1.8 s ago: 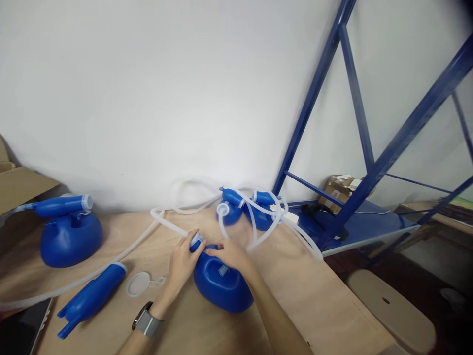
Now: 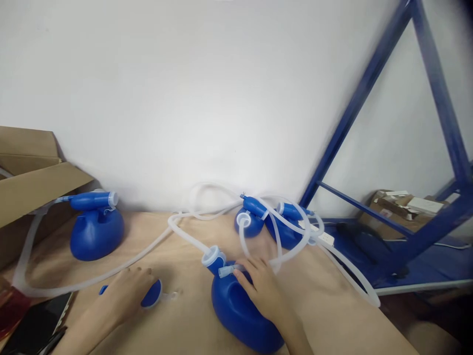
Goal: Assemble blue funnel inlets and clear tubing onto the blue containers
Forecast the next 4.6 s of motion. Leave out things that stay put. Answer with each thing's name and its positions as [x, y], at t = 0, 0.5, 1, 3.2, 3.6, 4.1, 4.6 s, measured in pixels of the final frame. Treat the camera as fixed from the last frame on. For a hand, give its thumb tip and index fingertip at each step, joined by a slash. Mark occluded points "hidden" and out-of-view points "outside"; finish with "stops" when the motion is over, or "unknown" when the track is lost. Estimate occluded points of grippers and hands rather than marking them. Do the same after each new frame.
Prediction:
blue funnel inlet with handle: [144, 295] [154, 292] [167, 289] [229, 251] [226, 259] [221, 259] [228, 261]
translucent white lid with tether: [159, 296] [173, 290] [186, 285] hidden hidden hidden [260, 258]
blue oval container: [242, 311] [235, 300] [230, 289] [254, 283] stops
right hand: [236, 267]/[233, 267] [239, 268]/[236, 270] [229, 287]/[228, 255] [255, 232]/[244, 214] [259, 238]/[250, 210] [247, 229]/[235, 233] [248, 231]/[242, 243]

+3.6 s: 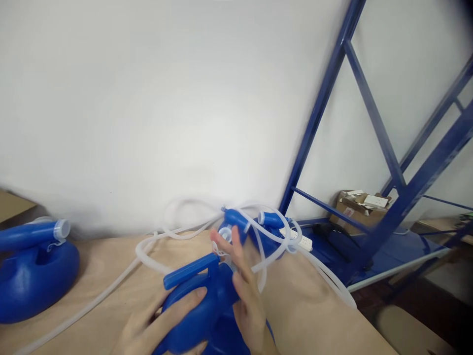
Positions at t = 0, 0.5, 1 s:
right hand: [237, 266]/[228, 231] [226, 255]/[213, 260] [226, 257]/[221, 271]

